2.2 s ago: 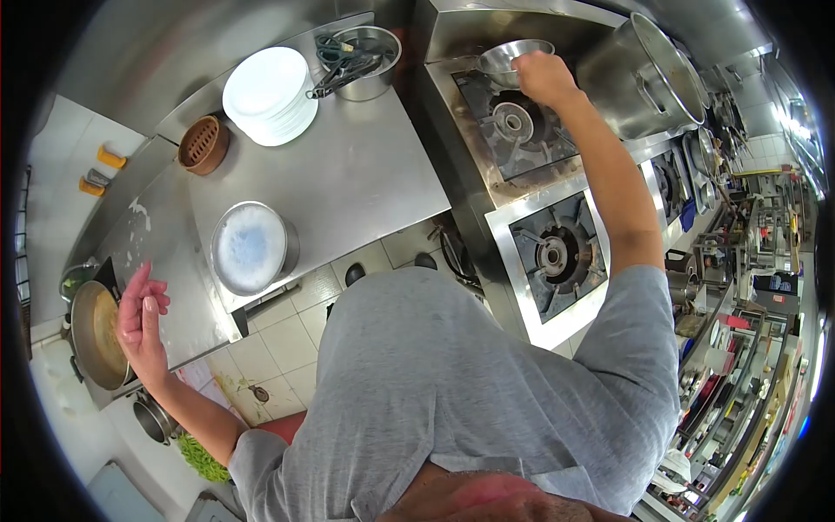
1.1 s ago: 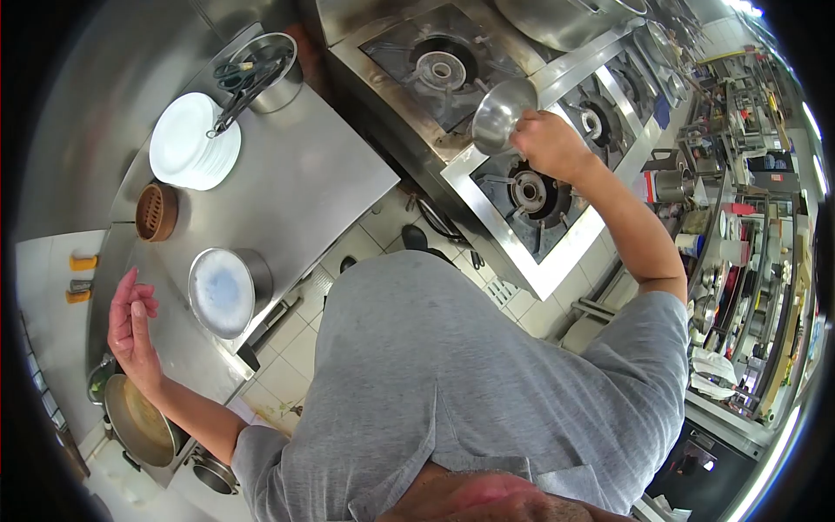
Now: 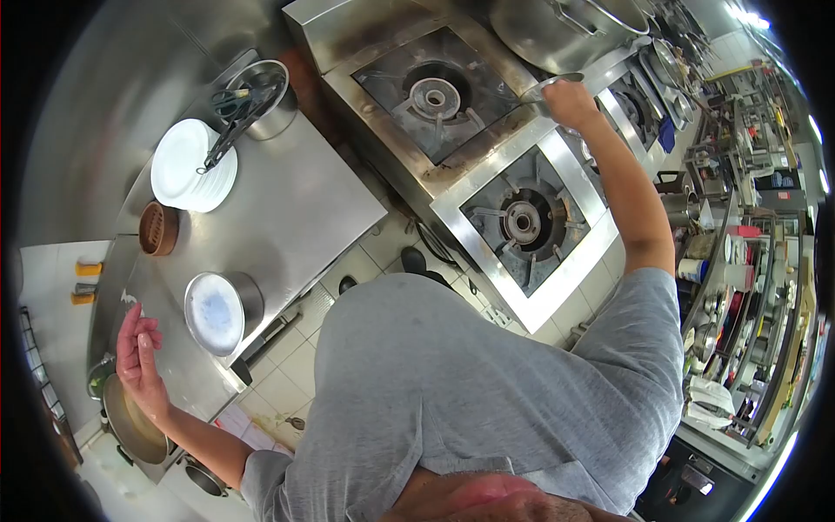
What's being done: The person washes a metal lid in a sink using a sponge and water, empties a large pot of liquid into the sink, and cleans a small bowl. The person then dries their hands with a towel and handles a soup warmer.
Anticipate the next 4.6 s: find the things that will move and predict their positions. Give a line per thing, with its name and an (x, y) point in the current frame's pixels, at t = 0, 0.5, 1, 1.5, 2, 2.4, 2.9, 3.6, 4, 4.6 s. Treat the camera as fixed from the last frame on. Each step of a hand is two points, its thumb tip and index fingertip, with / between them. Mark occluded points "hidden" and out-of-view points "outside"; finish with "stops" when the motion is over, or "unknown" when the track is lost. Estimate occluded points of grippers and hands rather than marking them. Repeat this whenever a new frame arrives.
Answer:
small steel bowl: (551, 87) (459, 17) (353, 64) (258, 236) (418, 432) hidden hidden hidden hidden hidden
white towel: hidden hidden hidden hidden (715, 404) (715, 404) (715, 404) (721, 400) (738, 396) (747, 393)
left hand: (142, 334)/(135, 307) (151, 368)/(144, 346) (147, 371)/(152, 357) (247, 332)/(244, 332) (519, 400)/(515, 387) (636, 430)/(628, 426) (691, 397)/(687, 396) (729, 384)/(725, 384) (745, 380)/(737, 394) (749, 379)/(744, 391)
right hand: (556, 102)/(555, 100) (473, 31)/(472, 31) (400, 73)/(400, 71) (294, 256)/(297, 255) (558, 383)/(558, 367) (616, 431)/(611, 431) (676, 417)/(675, 417) (714, 386)/(710, 391) (737, 380)/(739, 384) (745, 401)/(748, 388)

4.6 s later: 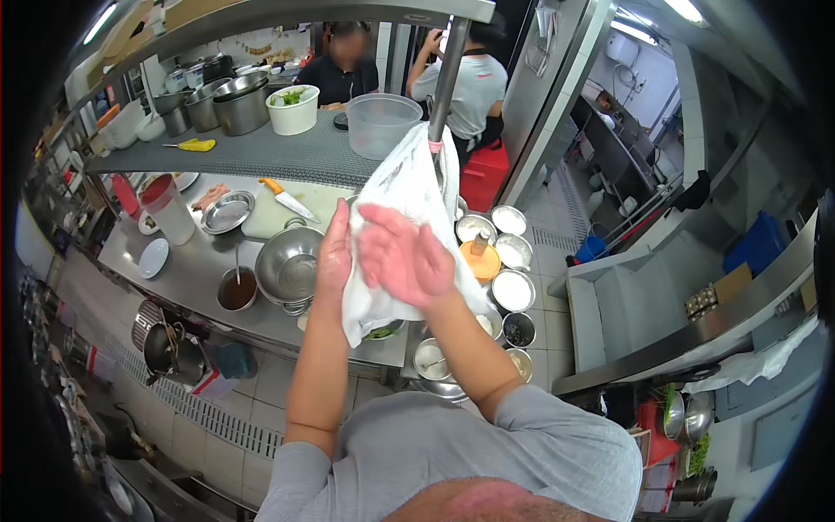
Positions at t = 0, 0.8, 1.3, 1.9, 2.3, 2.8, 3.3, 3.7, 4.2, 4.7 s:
white towel: (398, 228) (398, 229) (376, 221) (387, 202) (249, 320) hidden hidden hidden hidden hidden
left hand: (333, 204)/(381, 207) (426, 98)/(412, 115) (341, 214)/(415, 232) (405, 237)/(419, 248) (216, 411)/(214, 396) (137, 443)/(139, 438) unknown
right hand: (432, 218)/(372, 213) (377, 313)/(378, 290) (450, 221)/(400, 220) (406, 220)/(407, 196) (259, 388)/(255, 386) (173, 394)/(173, 389) unknown

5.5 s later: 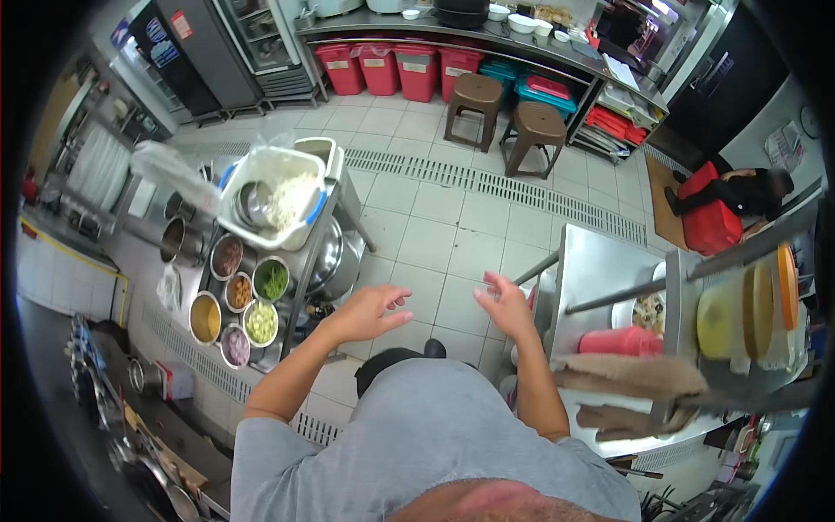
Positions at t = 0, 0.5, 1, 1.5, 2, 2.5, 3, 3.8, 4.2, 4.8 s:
left hand: (408, 318)/(409, 295) (412, 116)/(414, 107) (438, 41)/(437, 42) (429, 22)/(427, 24) (422, 6)/(423, 7) stops
right hand: (476, 295)/(487, 276) (471, 139)/(482, 136) (503, 90)/(508, 95) (484, 38)/(490, 41) (473, 7)/(483, 11) outside outside outside stops

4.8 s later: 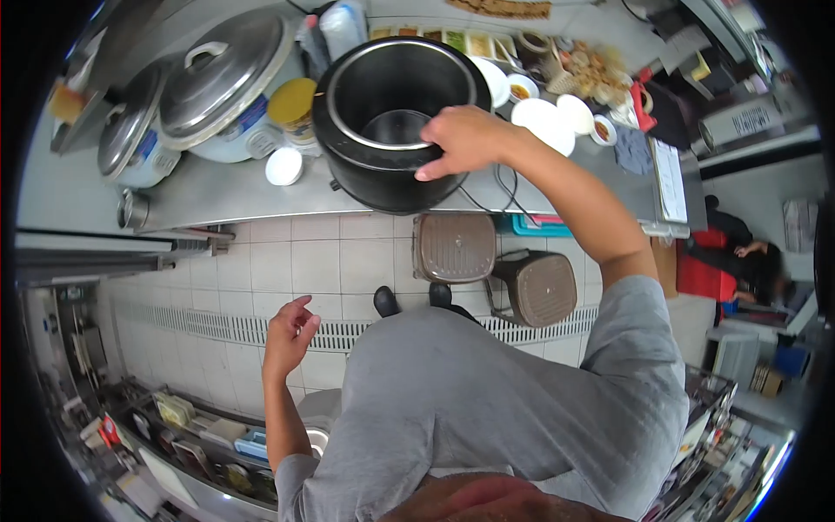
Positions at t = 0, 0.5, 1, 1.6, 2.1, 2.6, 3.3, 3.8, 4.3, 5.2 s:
left hand: (316, 319)/(310, 303) (330, 305)/(326, 285) (345, 313)/(336, 292) (395, 304)/(389, 277) (323, 243)/(318, 217) (298, 178)/(300, 151) (289, 167)/(293, 140) (272, 102)/(295, 95) (300, 65)/(328, 74) (318, 55)/(352, 70)
right hand: (426, 175)/(448, 149) (438, 176)/(455, 152) (559, 213)/(568, 221) (630, 179)/(615, 192) (396, 63)/(414, 59) (328, 161)/(368, 157) (313, 143)/(354, 149) (504, 208)/(506, 216) (488, 165)/(490, 166) (484, 161)/(484, 152)

